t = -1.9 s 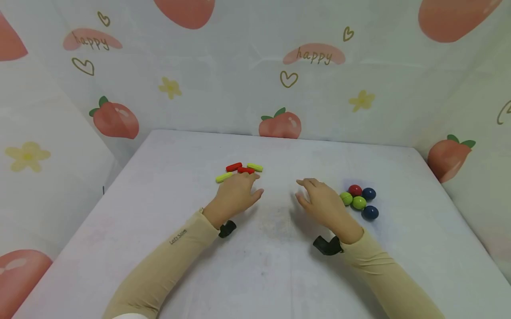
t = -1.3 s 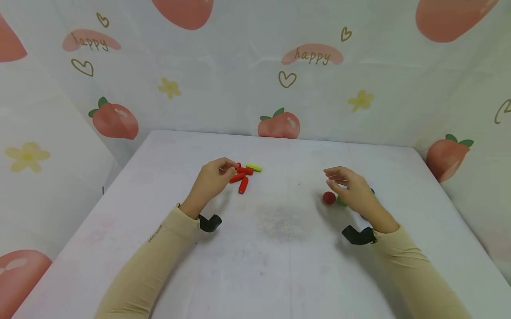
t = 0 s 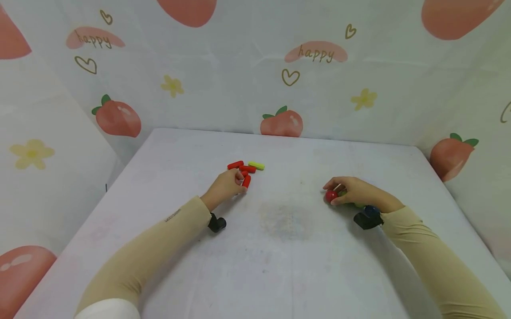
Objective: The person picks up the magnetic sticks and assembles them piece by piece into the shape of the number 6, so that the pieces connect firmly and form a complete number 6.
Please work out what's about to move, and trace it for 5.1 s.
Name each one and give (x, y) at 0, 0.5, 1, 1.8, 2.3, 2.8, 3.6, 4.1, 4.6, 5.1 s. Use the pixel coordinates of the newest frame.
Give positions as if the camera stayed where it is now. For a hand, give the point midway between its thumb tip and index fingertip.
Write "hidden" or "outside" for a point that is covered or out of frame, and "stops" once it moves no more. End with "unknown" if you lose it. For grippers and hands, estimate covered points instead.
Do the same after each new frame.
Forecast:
red magnetic stick: (246, 182) (247, 181) (252, 180) (272, 183) (277, 186) stops
red magnetic ball: (331, 196) (331, 196) (330, 196) (331, 195) (331, 195) (331, 195) (331, 194) (327, 185) (300, 177) (294, 183)
left hand: (242, 187) (243, 186) (247, 183) (268, 183) (272, 186) stops
right hand: (327, 198) (327, 199) (327, 199) (327, 198) (327, 198) (327, 198) (327, 197) (322, 188) (297, 177) (292, 183)

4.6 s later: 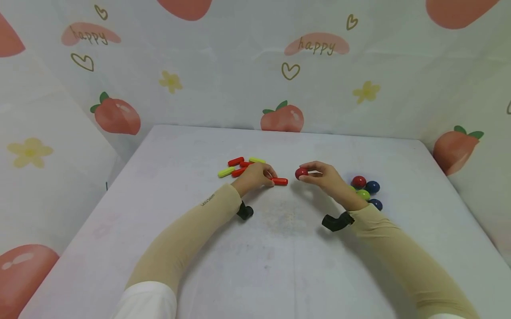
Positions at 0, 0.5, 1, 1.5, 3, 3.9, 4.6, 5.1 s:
red magnetic ball: (301, 174) (295, 179) stops
right hand: (298, 173) (293, 179) (291, 180) (291, 180) (345, 183) (340, 190) (338, 194) (336, 198)

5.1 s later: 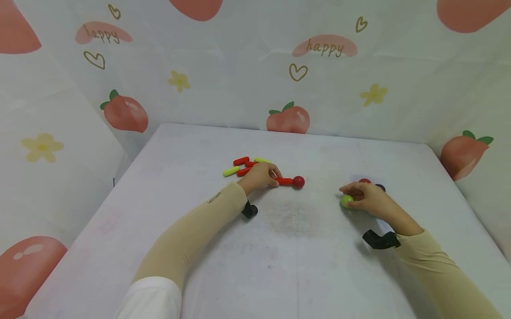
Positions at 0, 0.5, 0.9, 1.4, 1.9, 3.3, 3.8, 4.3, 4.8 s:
green magnetic ball: (347, 201) (343, 198) (335, 190) (319, 188) (305, 193) (291, 196) stops
right hand: (341, 199) (338, 198) (330, 189) (314, 187) (301, 192) (285, 197) stops

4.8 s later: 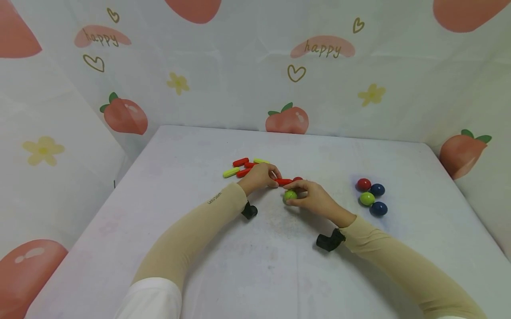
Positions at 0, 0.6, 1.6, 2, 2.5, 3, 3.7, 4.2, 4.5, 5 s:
green magnetic ball: (290, 197) (290, 197) (290, 197) (290, 197) (290, 197) (291, 197) (284, 184) (268, 178) stops
left hand: (277, 184) (277, 184) (277, 184) (276, 178) (287, 179) (292, 195) (285, 183) (266, 177) stops
right hand: (285, 197) (298, 175) (295, 181) stops

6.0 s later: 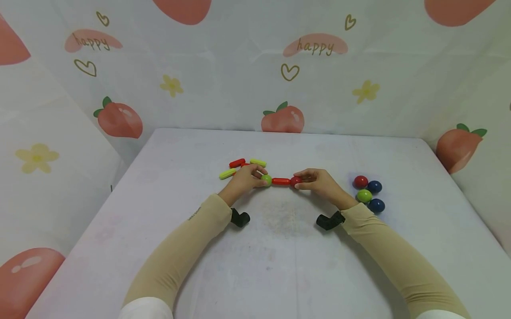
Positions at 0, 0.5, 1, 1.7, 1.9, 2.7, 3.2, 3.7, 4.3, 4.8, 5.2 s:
yellow-green magnetic stick: (228, 174) (228, 174) (228, 174) (228, 174) (228, 174) (228, 173) (229, 173) (231, 165) (247, 183) (261, 196) (262, 199)
left hand: (265, 179) (265, 180) (264, 178) (228, 159) (223, 161) (225, 173) (225, 173) (228, 166) (244, 184) (258, 196) (260, 198)

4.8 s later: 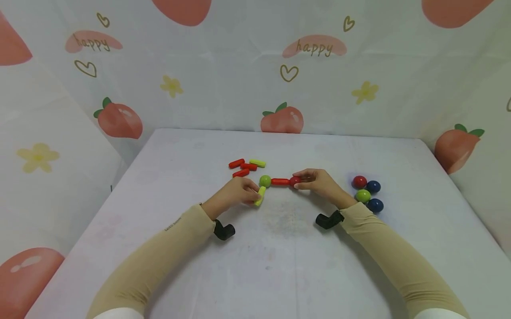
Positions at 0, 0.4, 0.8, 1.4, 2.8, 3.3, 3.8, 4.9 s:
right hand: (292, 181) (292, 182) (292, 182) (292, 182) (292, 181) (292, 181) (305, 174) (377, 190)

